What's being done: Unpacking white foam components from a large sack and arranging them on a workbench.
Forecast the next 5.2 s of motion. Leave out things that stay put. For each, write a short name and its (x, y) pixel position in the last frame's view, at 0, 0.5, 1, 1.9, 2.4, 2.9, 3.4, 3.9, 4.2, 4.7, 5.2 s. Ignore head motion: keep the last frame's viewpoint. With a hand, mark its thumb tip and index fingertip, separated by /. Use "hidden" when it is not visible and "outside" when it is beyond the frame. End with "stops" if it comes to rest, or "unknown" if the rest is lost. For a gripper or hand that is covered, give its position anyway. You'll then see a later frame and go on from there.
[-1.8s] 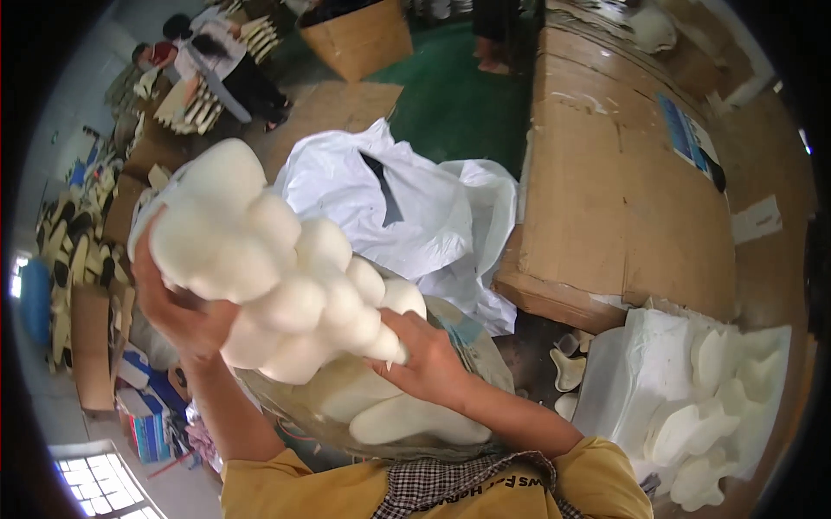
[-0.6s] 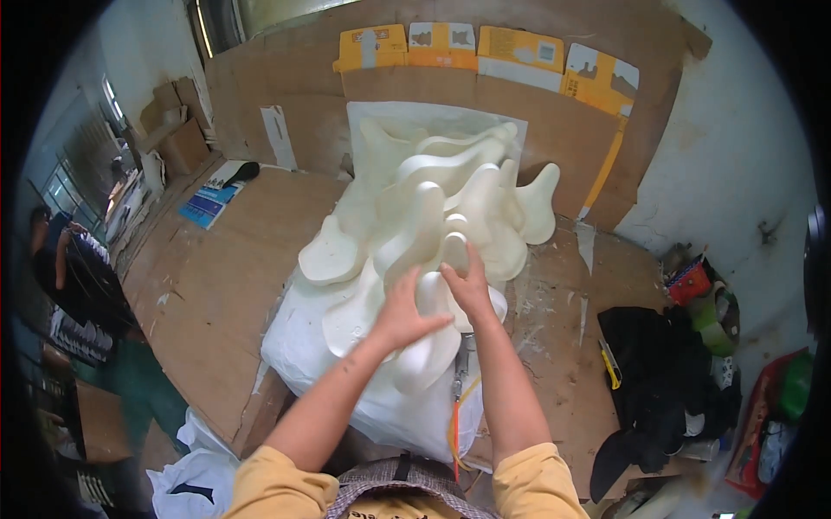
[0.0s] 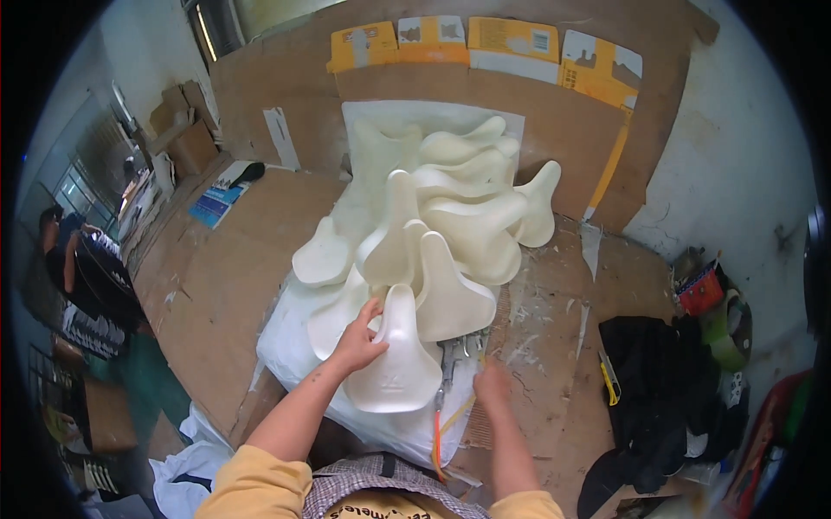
metal spray gun: (457, 353) (514, 389) (491, 467) (288, 457) (219, 398) (203, 349) (187, 251) (216, 311) (199, 297) (230, 405) (199, 385)
white foam saddle: (393, 363) (416, 376) (400, 295) (278, 191) (260, 259) stops
white foam saddle: (338, 322) (338, 322) (338, 322) (338, 322) (352, 329) (246, 219) (205, 245) stops
white foam saddle: (321, 256) (321, 256) (321, 256) (321, 256) (321, 256) (321, 256) (321, 257) (187, 222) (187, 262) stops
white foam saddle: (393, 240) (393, 240) (393, 240) (393, 240) (393, 240) (393, 240) (393, 240) (393, 240) (376, 237) (238, 203) (239, 238)
white foam saddle: hidden hidden hidden hidden hidden (355, 324) (355, 324) (355, 324) (355, 324) (355, 324) (335, 319)
left hand: (384, 345)/(375, 298) (391, 382)/(397, 342) (352, 321)/(351, 296) (294, 274)/(296, 264) (326, 348)/(330, 320) (240, 277)/(240, 272) (322, 280)/(318, 272) (362, 256)/(358, 234) (377, 269)/(375, 238) (330, 297)/(333, 281) (350, 337)/(352, 317)
right hand: (480, 371)/(486, 367) (499, 417)/(521, 392) (517, 476)/(538, 423) (393, 497)/(432, 453) (334, 469)/(368, 432) (304, 429)/(327, 389) (270, 323)/(298, 289) (310, 422)/(371, 399) (310, 414)/(361, 383) (326, 491)/(371, 465) (309, 472)/(364, 452)

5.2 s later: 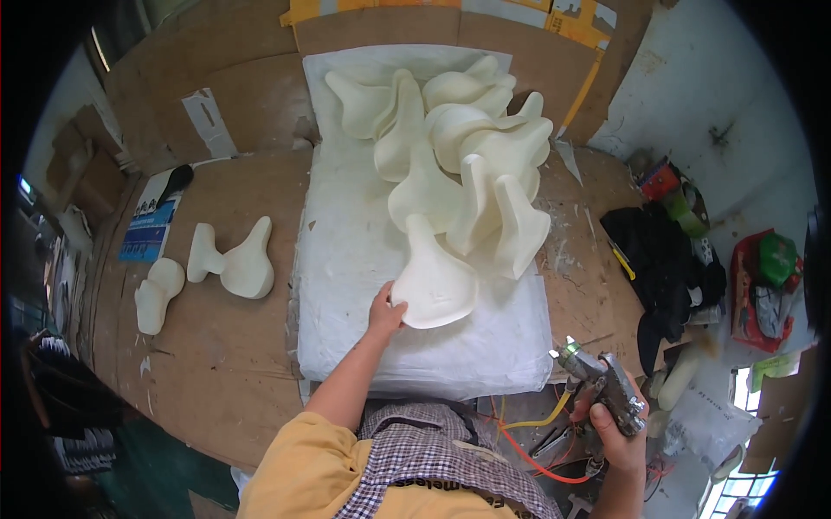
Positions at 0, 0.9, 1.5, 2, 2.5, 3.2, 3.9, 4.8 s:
metal spray gun: (605, 384) (688, 340) (647, 316) (643, 316) (652, 328) (650, 323) (620, 298) (571, 271)
white foam saddle: (434, 282) (299, 117) hidden hidden hidden hidden hidden hidden
white foam saddle: (519, 228) (518, 226) (190, 167) hidden hidden hidden hidden hidden
white foam saddle: (470, 205) (470, 205) (467, 215) (324, 140) hidden hidden hidden hidden
white foam saddle: hidden (548, 155) (548, 155) (548, 155) (564, 157) (575, 154) (545, 120) (369, 113)
left hand: (405, 304)/(395, 282) (496, 260)/(474, 237) (459, 245)/(428, 226) (316, 192)/(324, 188) (524, 151)/(532, 124) (494, 145)/(495, 141) (450, 125)/(456, 106) (334, 154)/(340, 164)
right hand: (594, 409)/(601, 365) (689, 365)/(681, 330) (642, 336)/(638, 306) (645, 334)/(639, 304) (651, 340)/(651, 319) (651, 337)/(643, 316) (626, 312)/(614, 290) (568, 292)/(567, 261)

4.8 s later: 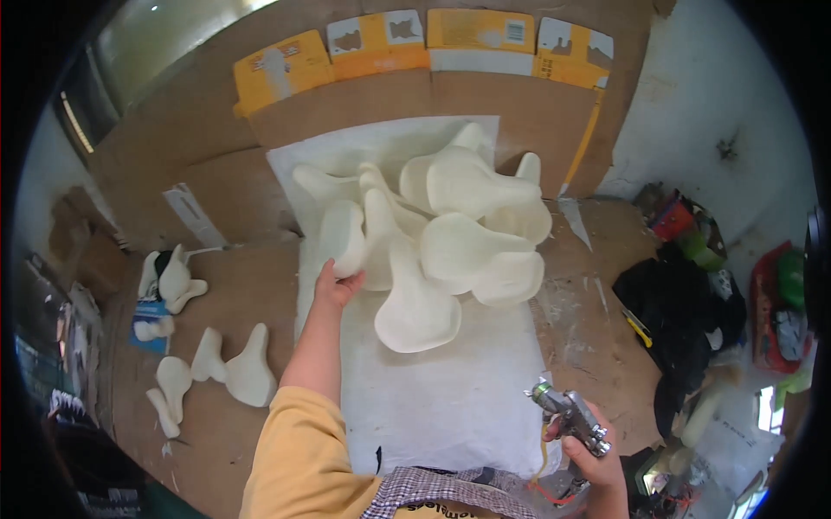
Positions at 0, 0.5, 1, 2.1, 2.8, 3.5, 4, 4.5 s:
metal spray gun: (571, 415) (594, 419) (646, 423) (610, 413) (640, 356) (609, 372) (597, 364) (606, 336)
white foam saddle: (417, 309) (417, 309) (417, 309) (427, 307) (201, 234) hidden hidden hidden
white foam saddle: (341, 237) (184, 329) hidden hidden hidden hidden hidden hidden
white foam saddle: (465, 250) (465, 250) (476, 303) hidden hidden hidden hidden hidden
white foam saddle: (474, 184) (474, 184) (474, 184) (474, 184) (478, 188) (280, 174) (239, 298) (239, 298)
left hand: (324, 257)/(333, 263) (419, 216)/(414, 207) (436, 310)/(426, 298) (390, 325)/(385, 311) (460, 150)/(464, 124) (276, 227)/(262, 223) (367, 267)/(356, 251) (381, 253)/(375, 239)
right hand: (564, 443)/(569, 400) (585, 446)/(591, 403) (639, 447)/(645, 406) (599, 444)/(604, 398) (641, 370)/(639, 349) (611, 396)/(607, 358) (593, 395)/(598, 348) (610, 357)/(612, 331)

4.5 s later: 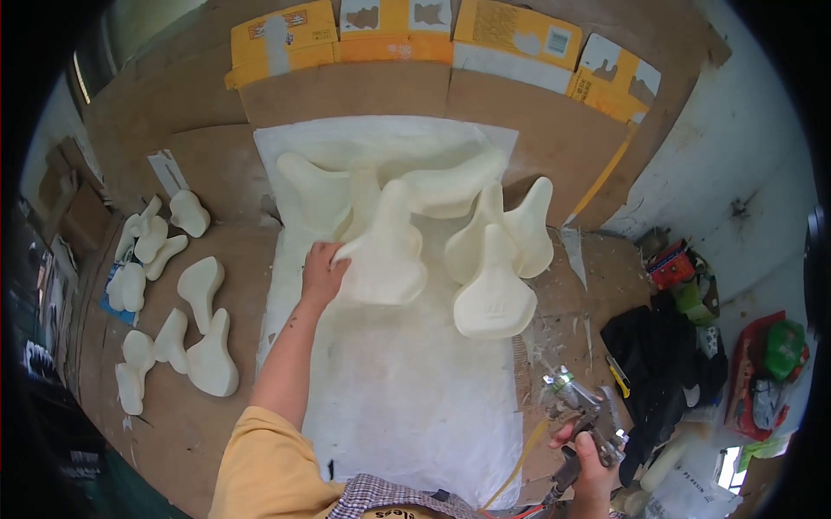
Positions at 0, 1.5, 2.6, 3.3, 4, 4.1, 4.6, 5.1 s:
metal spray gun: (583, 410) (540, 416) (525, 379) (515, 384) (630, 460) (627, 463) (605, 434) (653, 413)
white foam saddle: (382, 256) (187, 254) hidden hidden hidden hidden hidden hidden
white foam saddle: (366, 201) (366, 201) (358, 206) (186, 223) hidden hidden hidden hidden
white foam saddle: (316, 195) (316, 195) (316, 195) (315, 195) (152, 344) (131, 349) hidden hidden
white foam saddle: (493, 293) (493, 293) (493, 293) (493, 293) (493, 293) (481, 293) (380, 282) hidden
left hand: (347, 263)/(342, 246) (319, 258)/(309, 244) (335, 230)/(325, 216) (312, 215)/(295, 206) (433, 294)/(419, 275) (442, 303)/(429, 283) (345, 310)/(339, 296) (446, 255)/(426, 238)
right hand: (583, 435)/(590, 402) (513, 441)/(524, 405) (498, 396)/(509, 360) (486, 396)/(499, 357) (627, 485)/(641, 445) (624, 491)/(638, 448) (602, 453)/(615, 415) (657, 418)/(669, 388)

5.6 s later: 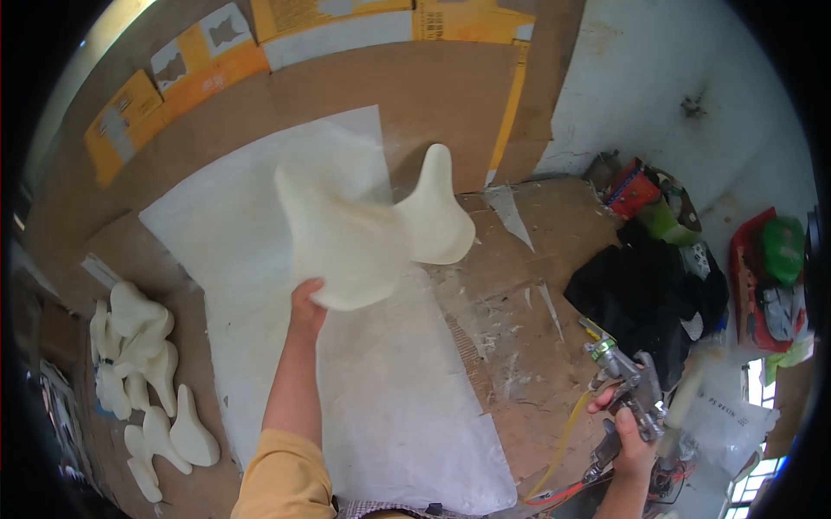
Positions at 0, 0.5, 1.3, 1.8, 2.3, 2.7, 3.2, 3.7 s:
metal spray gun: (628, 383) (554, 401) (473, 425) (473, 425) (473, 425) hidden hidden hidden
white foam saddle: (434, 217) (424, 261) hidden hidden hidden hidden hidden hidden
left hand: (319, 282)/(326, 263) (395, 283)/(370, 245) outside outside outside outside outside outside
right hand: (618, 412)/(623, 372) (543, 421)/(542, 413) outside outside outside outside outside outside

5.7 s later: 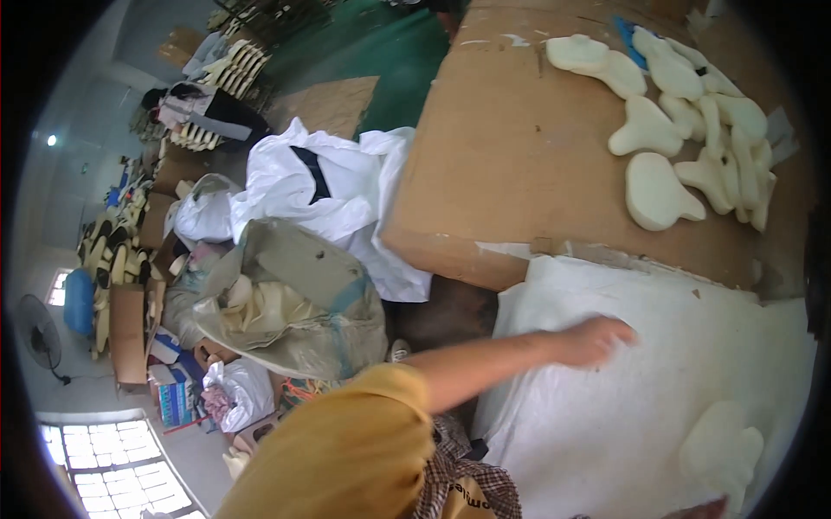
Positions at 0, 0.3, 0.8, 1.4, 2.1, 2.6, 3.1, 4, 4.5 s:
bunch of white foam saddles: hidden hidden (316, 336) (308, 334) (330, 343) (302, 352) (501, 402) (712, 407) hidden
large grey-green woven sack: (288, 305) (288, 305) (297, 299) (313, 307) stops
left hand: (603, 353)/(625, 342) (297, 262)/(298, 257) (291, 324)/(288, 317) (262, 311)/(261, 310) (328, 335)/(329, 322) (303, 344)/(306, 331) (476, 381)/(554, 349) (274, 266)/(275, 261) (286, 323)/(272, 324)
right hand: (699, 478)/(708, 477) (460, 336)/(453, 322) (347, 379)/(347, 379) (405, 355)/(433, 344) (350, 349)/(379, 334) (315, 358)/(340, 317) (434, 458)/(483, 472) (672, 401)/(691, 389) (326, 321)/(337, 329)

